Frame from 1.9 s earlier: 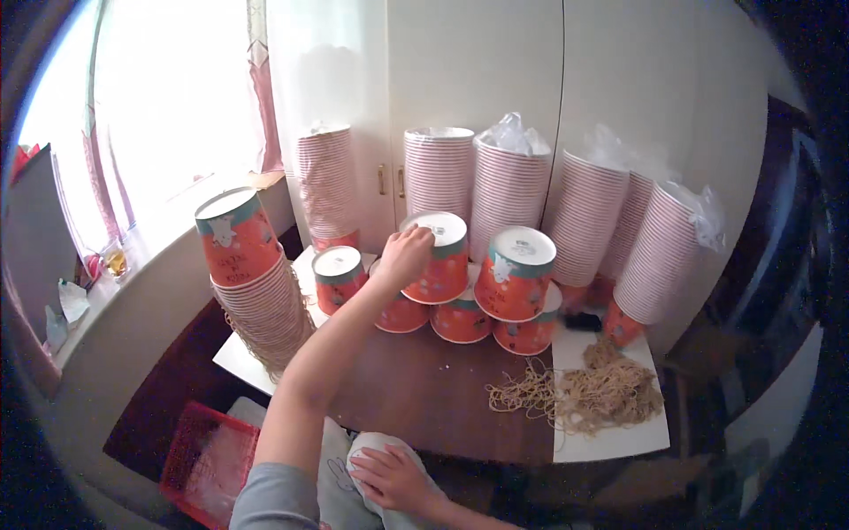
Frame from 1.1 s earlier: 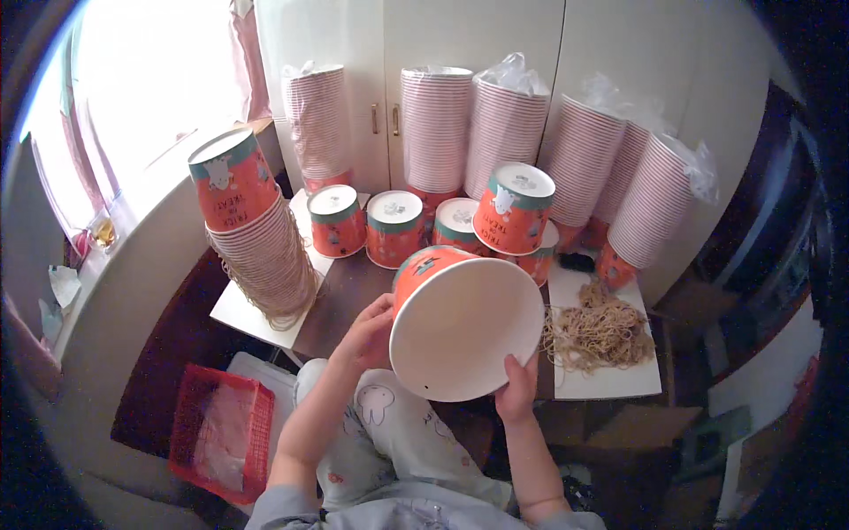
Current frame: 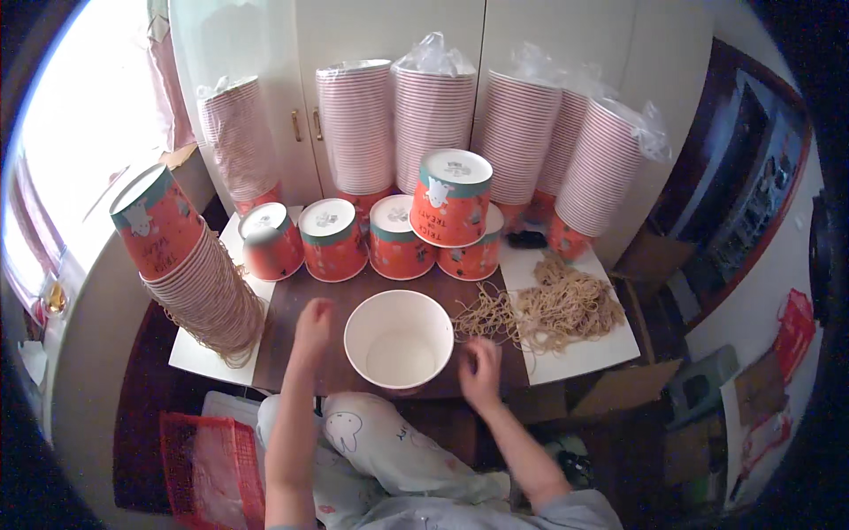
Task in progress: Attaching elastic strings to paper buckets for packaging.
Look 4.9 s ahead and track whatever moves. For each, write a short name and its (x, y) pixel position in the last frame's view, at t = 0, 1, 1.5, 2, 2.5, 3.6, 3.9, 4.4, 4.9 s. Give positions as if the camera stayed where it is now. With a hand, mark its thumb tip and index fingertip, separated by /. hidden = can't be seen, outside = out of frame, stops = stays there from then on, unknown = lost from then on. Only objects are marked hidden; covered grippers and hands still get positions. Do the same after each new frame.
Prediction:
tan elastic string: hidden (452, 192) (382, 247) (384, 295) (360, 337) (356, 348) (355, 347) (355, 336) (356, 330)
left hand: (330, 308)/(331, 305) (361, 289)/(359, 275) (371, 303)/(388, 299) (359, 321)/(361, 320) (353, 342)/(349, 338) (345, 356)/(346, 348) (346, 354)/(346, 347) (348, 341)/(349, 333) (346, 331)/(346, 326)
right hand: (460, 357)/(469, 341) (467, 179)/(463, 188) (391, 222)/(388, 227) (415, 296)/(409, 273) (364, 336)/(366, 330) (363, 347)/(362, 344) (361, 347)/(358, 345) (359, 337)/(358, 333) (369, 332)/(368, 323)

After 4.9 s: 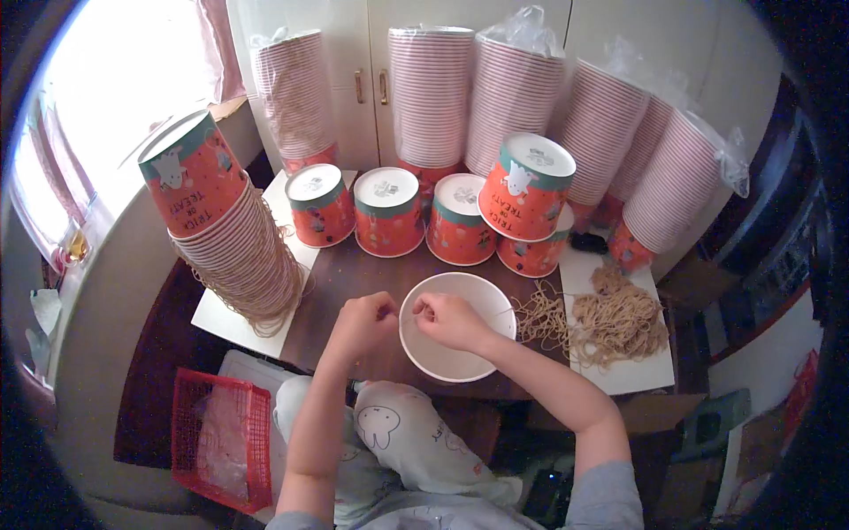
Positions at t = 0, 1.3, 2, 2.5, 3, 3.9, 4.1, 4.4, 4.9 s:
tan elastic string: (405, 315) (418, 289) (430, 302) (415, 293) (425, 293) (400, 327) (394, 329) (397, 324) (403, 327)
left hand: (394, 316)/(394, 309) (415, 308)/(419, 301) (396, 303)/(396, 284) (410, 289)/(408, 282) (423, 297)/(426, 294) (402, 299)/(400, 298) (400, 301)/(397, 299) (400, 311)/(395, 305) (404, 301)/(394, 296)
right hand: (419, 320)/(418, 309) (422, 279)/(417, 284) (434, 295)/(430, 293) (423, 288)/(419, 275) (433, 275)/(425, 277) (426, 311)/(432, 310) (408, 339)/(414, 336) (410, 325)/(417, 318) (412, 315)/(412, 306)

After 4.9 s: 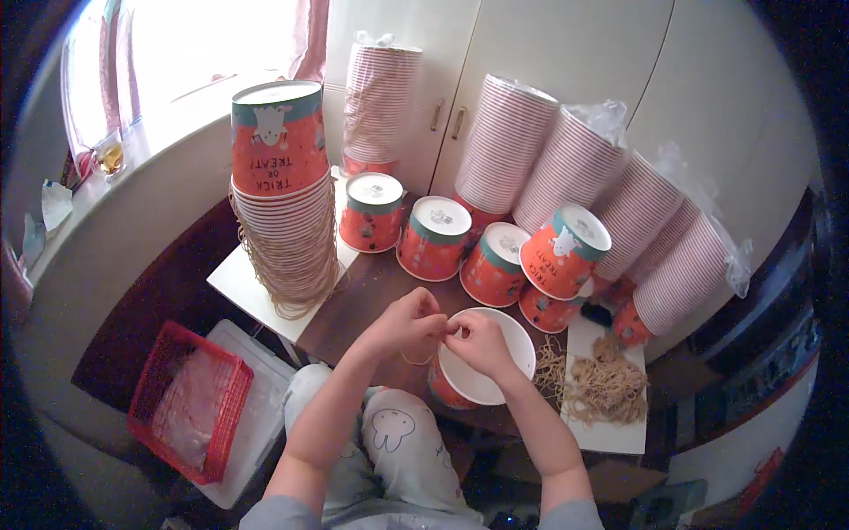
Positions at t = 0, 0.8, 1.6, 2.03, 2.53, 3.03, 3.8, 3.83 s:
left hand: (445, 321)/(434, 315) (430, 332)/(430, 326) (442, 332)/(441, 325) (439, 329)/(437, 323) stops

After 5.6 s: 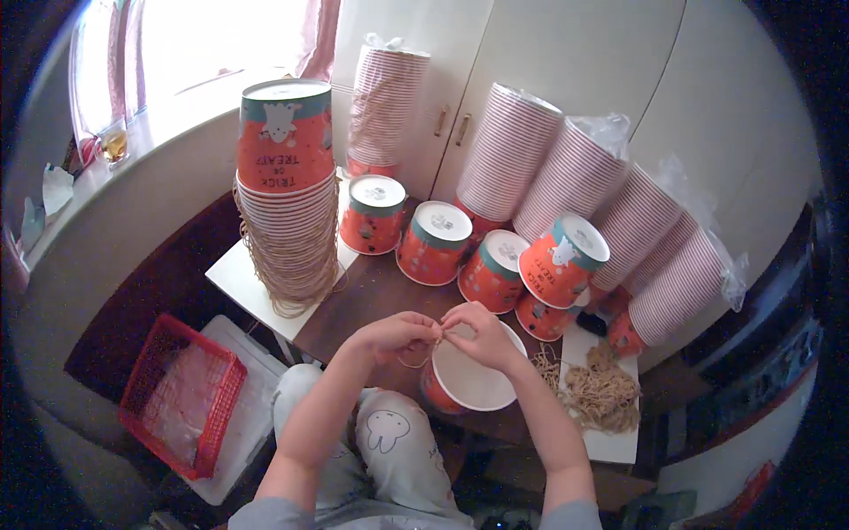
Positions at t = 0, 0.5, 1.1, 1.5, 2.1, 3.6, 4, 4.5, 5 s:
tan elastic string: (435, 342) (435, 341) (450, 340) (483, 353) (438, 337) (444, 335) (446, 336) stops
left hand: (440, 331)/(435, 337) (436, 333)/(438, 337) (436, 334)/(436, 338) (440, 331)/(441, 337) (440, 331)/(442, 336) (440, 333)/(442, 323) (442, 330)/(443, 322) (445, 333)/(453, 314) (442, 338)/(442, 334)
right hand: (448, 336)/(449, 326) (445, 341)/(447, 323) (477, 350)/(477, 344) (557, 367)/(560, 366) (440, 342)/(445, 331) (453, 341)/(454, 337) (452, 341)/(450, 340) (451, 344)/(448, 341) (455, 343)/(457, 338)

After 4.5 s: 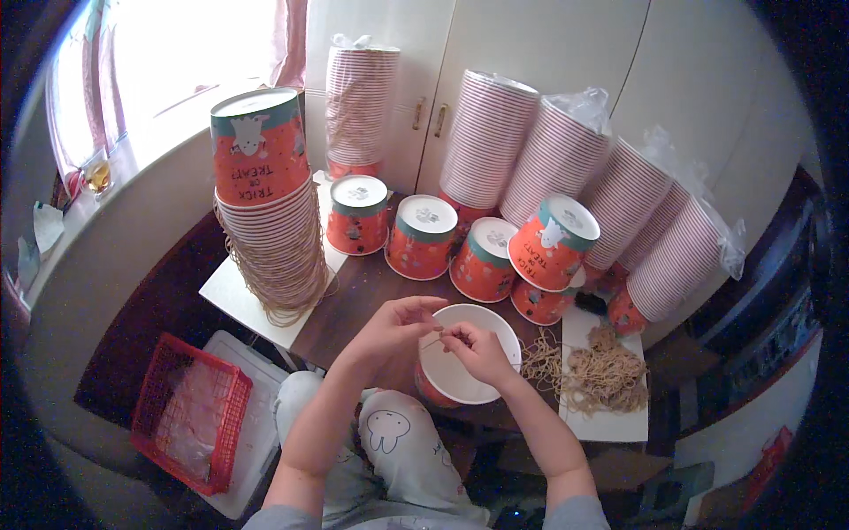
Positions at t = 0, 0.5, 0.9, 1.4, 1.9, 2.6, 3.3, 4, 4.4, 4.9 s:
tan elastic string: (439, 335) (441, 337) (443, 336) (446, 335) (448, 336) (443, 331) (445, 331) (458, 295) (454, 296) (465, 284)
left hand: (437, 328)/(444, 309) (434, 333)/(435, 330) (433, 335)/(431, 330) (439, 334)/(437, 331) (438, 329)/(437, 328) (436, 335)/(434, 325) (437, 339)/(430, 333) (434, 353)/(429, 346) (433, 346)/(436, 338) (426, 340)/(425, 340)
right hand: (445, 338)/(443, 335) (449, 337)/(451, 332) (453, 336)/(455, 331) (452, 338)/(453, 332) (456, 338)/(458, 333) (451, 330)/(449, 324) (454, 323)/(452, 327) (482, 254)/(482, 264) (473, 261)/(471, 274) (490, 249)/(492, 261)

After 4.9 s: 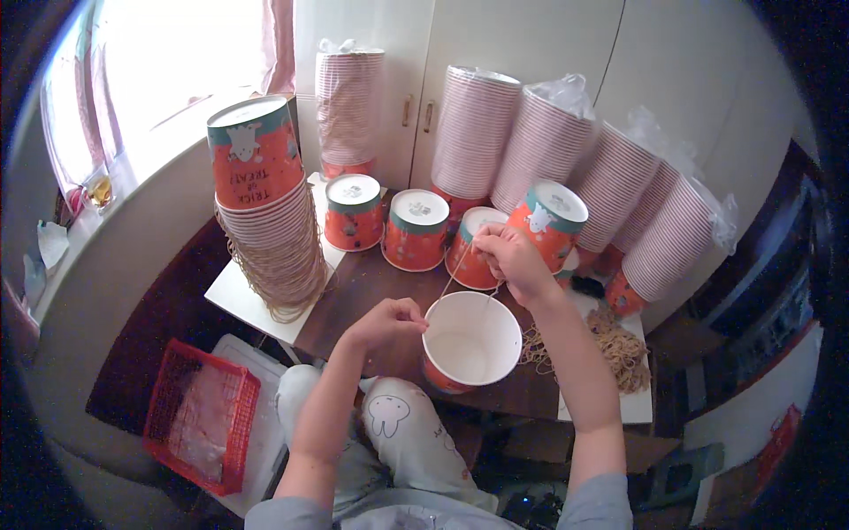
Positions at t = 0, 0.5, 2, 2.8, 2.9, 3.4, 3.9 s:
orange Halloween paper bucket: (471, 342) (471, 342) (441, 372) (446, 378) (435, 370) (400, 358) (400, 360)
tan elastic string: (455, 270) (544, 301) (408, 367) (515, 416) (507, 400) (432, 407) (439, 408)
left hand: (423, 328)/(421, 327) (427, 317)/(426, 317) (383, 386)/(372, 382) (394, 410)/(384, 381) (383, 407)/(373, 382) (342, 413)/(334, 403) (352, 408)/(354, 400)
right hand: (475, 235)/(477, 245) (638, 256)/(634, 253) (413, 372)/(410, 364) (405, 388)/(405, 376) (394, 392)/(393, 381) (373, 404)/(370, 393) (370, 410)/(367, 401)

